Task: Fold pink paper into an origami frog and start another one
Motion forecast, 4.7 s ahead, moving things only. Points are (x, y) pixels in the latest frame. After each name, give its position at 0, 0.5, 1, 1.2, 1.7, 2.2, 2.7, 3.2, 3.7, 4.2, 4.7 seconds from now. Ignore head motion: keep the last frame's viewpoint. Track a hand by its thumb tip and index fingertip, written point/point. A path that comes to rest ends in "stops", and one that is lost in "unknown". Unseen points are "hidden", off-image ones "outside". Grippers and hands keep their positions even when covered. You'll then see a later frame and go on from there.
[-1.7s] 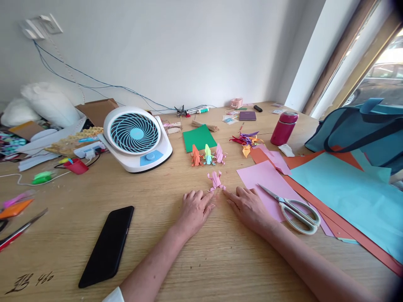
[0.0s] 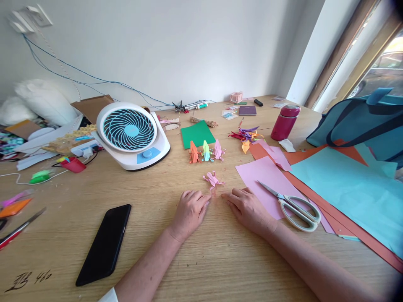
white-handled scissors: (288, 203) (288, 203) (288, 203) (288, 203) (288, 203) (288, 203) (283, 197) (287, 202) (291, 196) (335, 190) (334, 192)
left hand: (207, 201)/(212, 199) (205, 200)/(210, 201) (201, 198)/(204, 201) (200, 197)/(203, 201) (197, 196)/(201, 199) stops
right hand: (228, 200)/(226, 203) (228, 201)/(226, 204) (229, 200)/(224, 202) (229, 200)/(225, 202) (230, 203)/(226, 206) (232, 200)/(228, 204) (278, 198)/(277, 192) (286, 205)/(287, 202) (287, 201)/(293, 204) (326, 193)/(332, 196) (331, 195)/(339, 196)

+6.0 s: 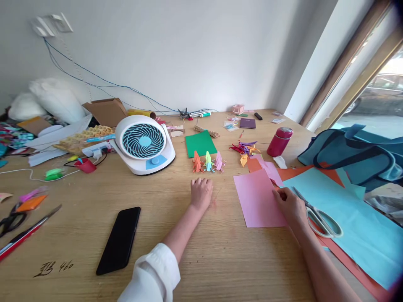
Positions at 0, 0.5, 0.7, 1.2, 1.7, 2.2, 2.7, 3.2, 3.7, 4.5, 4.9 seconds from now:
pink origami frog: hidden (205, 189) (205, 190) (205, 188) (202, 186) (202, 187) (205, 187) (243, 211) (245, 217) stops
pink square paper sheet: (260, 198) (262, 193) (262, 194) (258, 196) (255, 202) (256, 207) (258, 203) stops
left hand: (212, 186)/(213, 187) (194, 191)/(195, 188) (200, 198)/(201, 189) (206, 193)/(207, 185) (197, 195)/(199, 186) (198, 198)/(204, 184) (201, 190)/(206, 189) (238, 206)/(240, 210) (238, 209)/(242, 212) (244, 208)/(240, 213) (247, 209)/(240, 213)
right hand: (274, 191)/(277, 197) (279, 189)/(281, 193) (280, 189)/(281, 192) (275, 190)/(276, 193) (270, 192)/(270, 196) (272, 194)/(272, 194) (266, 195)/(263, 194) (242, 212)/(244, 217) (243, 210)/(243, 215) (240, 213)/(242, 218) (240, 213)/(242, 219)

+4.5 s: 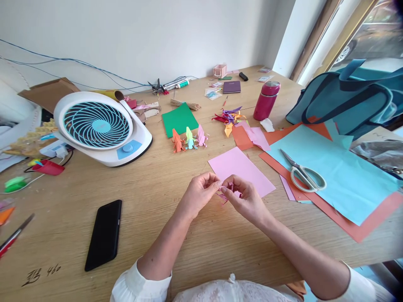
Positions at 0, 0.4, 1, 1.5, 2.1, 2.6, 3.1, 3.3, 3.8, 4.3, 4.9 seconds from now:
pink origami frog: (227, 192) (227, 194) (228, 193) (228, 191) (227, 193) (227, 190) (223, 189) (223, 185) (223, 187) (216, 191) (187, 170)
left hand: (224, 182)/(222, 187) (227, 183)/(221, 188) (226, 186)/(220, 188) (225, 184)/(223, 191) (224, 184)/(220, 193) (219, 175)/(221, 185) (218, 181)/(218, 187) (219, 177)/(219, 182) (215, 193)/(220, 192) (200, 180)/(201, 176) (185, 165)/(178, 164)
right hand: (220, 188)/(224, 192) (220, 188)/(224, 193) (220, 188)/(224, 193) (221, 188)/(223, 183) (224, 187)/(223, 182) (225, 183)/(226, 178) (223, 185)/(223, 177) (222, 185)/(223, 186) (225, 191)/(227, 198) (219, 195)/(220, 200) (225, 184)/(217, 179)

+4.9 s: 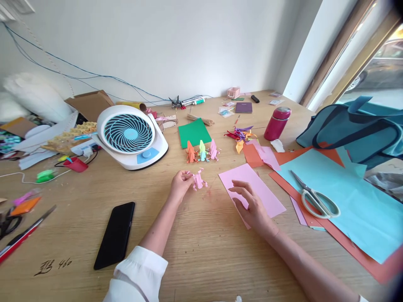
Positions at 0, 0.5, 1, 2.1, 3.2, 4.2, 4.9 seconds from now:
pink origami frog: (198, 180) (197, 178) (199, 175) (224, 195) (227, 198) (197, 176) (198, 177)
left hand: (198, 176)/(191, 174) (190, 179)/(189, 178) (203, 178)/(197, 176) (228, 196)/(229, 199) (226, 199)/(226, 201) (198, 179)/(200, 183) (201, 196)/(206, 195)
right hand: (236, 198)/(229, 192) outside outside (228, 194)/(229, 198) (230, 198)/(231, 203) (227, 200)/(225, 200) (254, 191)/(254, 182)

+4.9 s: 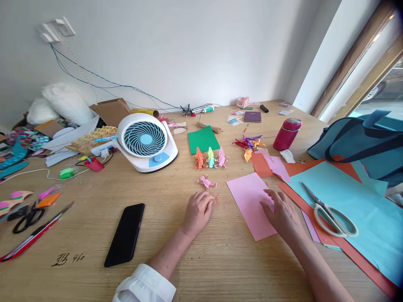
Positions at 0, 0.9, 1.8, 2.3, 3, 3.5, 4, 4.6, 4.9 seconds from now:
pink square paper sheet: (257, 204) (252, 207) (257, 207) (257, 202) (268, 198) (263, 196) (257, 203) (248, 212) (249, 211)
left hand: (209, 202)/(214, 202) (244, 227)/(244, 207) (243, 224)/(241, 204) (233, 221)/(234, 198) (200, 186)/(213, 178) (204, 182)/(209, 173) (228, 205)/(230, 201) (238, 212)/(230, 221) (235, 209)/(230, 218)
right hand: (263, 201)/(263, 192) (262, 202)/(265, 192) (267, 200)/(268, 193) (267, 198)/(267, 199) (282, 198)/(279, 198) (274, 196)/(271, 197) unknown

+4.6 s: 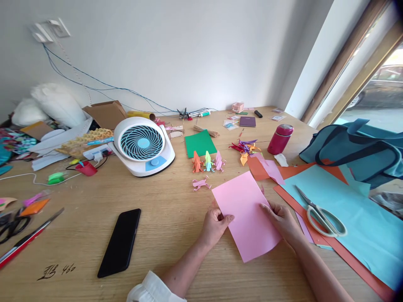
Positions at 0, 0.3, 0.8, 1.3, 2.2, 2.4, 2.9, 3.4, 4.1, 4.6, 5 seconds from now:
pink square paper sheet: (246, 215) (247, 214) (245, 213) (247, 217) (247, 224) (247, 225) (251, 230) (259, 231) (266, 246) (254, 229) (250, 215)
left hand: (236, 216)/(228, 224) (234, 212)/(228, 221) (230, 210)/(225, 217) (227, 208)/(222, 215) (218, 203)/(220, 205) (217, 203)/(219, 205) (215, 204)/(214, 198) (218, 214)/(228, 204) (228, 224)/(238, 222) (224, 218)/(229, 216) (217, 213)/(224, 210)
right hand: (259, 206)/(269, 218) (259, 205)/(267, 217) (260, 209)/(269, 219) (264, 212)/(274, 223) (264, 213)/(276, 225) (263, 213)/(275, 226) (265, 214)/(277, 227) (275, 212)/(276, 224) (277, 217)/(280, 230) (281, 210)/(271, 203) (278, 212)/(272, 195)

